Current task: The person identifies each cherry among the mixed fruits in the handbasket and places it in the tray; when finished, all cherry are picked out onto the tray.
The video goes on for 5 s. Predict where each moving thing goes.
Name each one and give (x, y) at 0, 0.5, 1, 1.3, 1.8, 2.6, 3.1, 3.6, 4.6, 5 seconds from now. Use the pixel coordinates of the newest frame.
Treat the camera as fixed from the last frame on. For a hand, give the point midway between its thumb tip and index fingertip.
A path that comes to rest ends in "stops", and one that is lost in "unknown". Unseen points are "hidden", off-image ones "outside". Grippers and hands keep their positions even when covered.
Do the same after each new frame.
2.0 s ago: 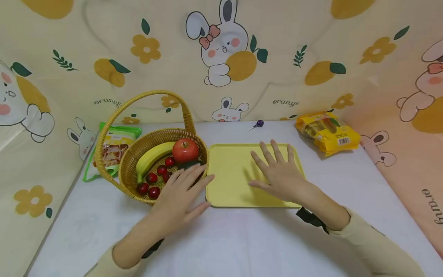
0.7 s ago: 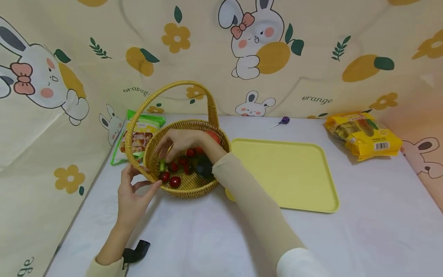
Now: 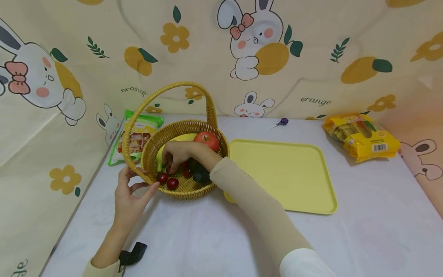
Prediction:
red cherry: (170, 168) (162, 153) (240, 134) (238, 143) (237, 145) (241, 144) stops
dark red cherry: (163, 178) (163, 178) (163, 178) (163, 178) (163, 178) (163, 178) (163, 178) (163, 179) (167, 152) (245, 131)
right hand: (171, 169) (168, 154) (240, 135) (242, 144) (239, 148) (203, 132) (155, 162) (163, 174) (171, 154) (245, 132)

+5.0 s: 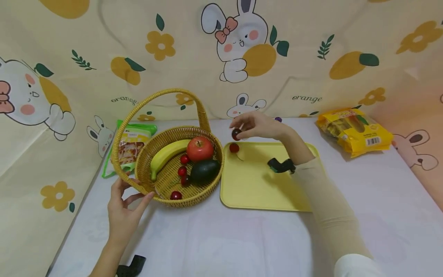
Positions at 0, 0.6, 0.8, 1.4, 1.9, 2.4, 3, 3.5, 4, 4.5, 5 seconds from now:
dark red cherry: (237, 134) (261, 149) stops
dark red cherry: (176, 196) (176, 196) (176, 196) (176, 196) (176, 196) (176, 196) (176, 196) (176, 196) (184, 193) (182, 192) (174, 188)
right hand: (237, 135) (263, 149) (263, 149) (263, 149) (264, 148) (256, 139) (154, 169) (165, 185) (173, 187) (174, 192) (170, 191)

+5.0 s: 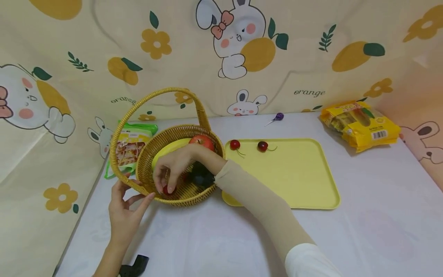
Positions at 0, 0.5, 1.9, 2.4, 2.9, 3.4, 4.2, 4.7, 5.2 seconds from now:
dark red cherry: (167, 190) (256, 138) (300, 148) stops
bright red cherry: (176, 170) (176, 170) (176, 170) (176, 170) (176, 170) (176, 170) (176, 170) (170, 176) (179, 184)
right hand: (170, 191) (255, 141) (299, 150) (300, 145) (219, 138) (163, 154) (165, 161) (170, 173) (183, 186)

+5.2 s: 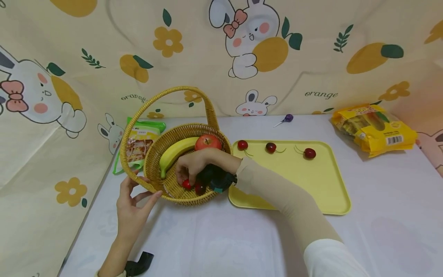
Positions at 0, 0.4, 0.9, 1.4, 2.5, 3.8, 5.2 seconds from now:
bright red cherry: (188, 184) (187, 185) (185, 163) (247, 147) (252, 166) stops
bright red cherry: (193, 159) (193, 159) (193, 159) (193, 159) (193, 159) hidden (277, 159)
right hand: (190, 185) (191, 187) (189, 166) (247, 150) (236, 149) (194, 169) (277, 161)

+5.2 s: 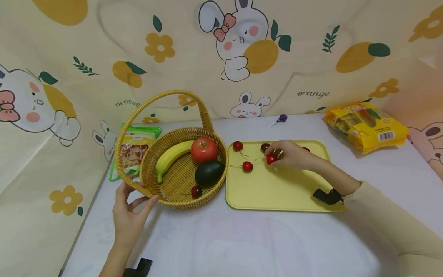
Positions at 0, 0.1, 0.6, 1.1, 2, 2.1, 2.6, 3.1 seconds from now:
red cherry: (197, 192) (197, 192) (197, 192) (197, 192) (201, 192) (202, 192) (201, 192) (186, 167)
right hand: (272, 161) (272, 161) (270, 162) (186, 183) (197, 196) (197, 196) (193, 196) (188, 175)

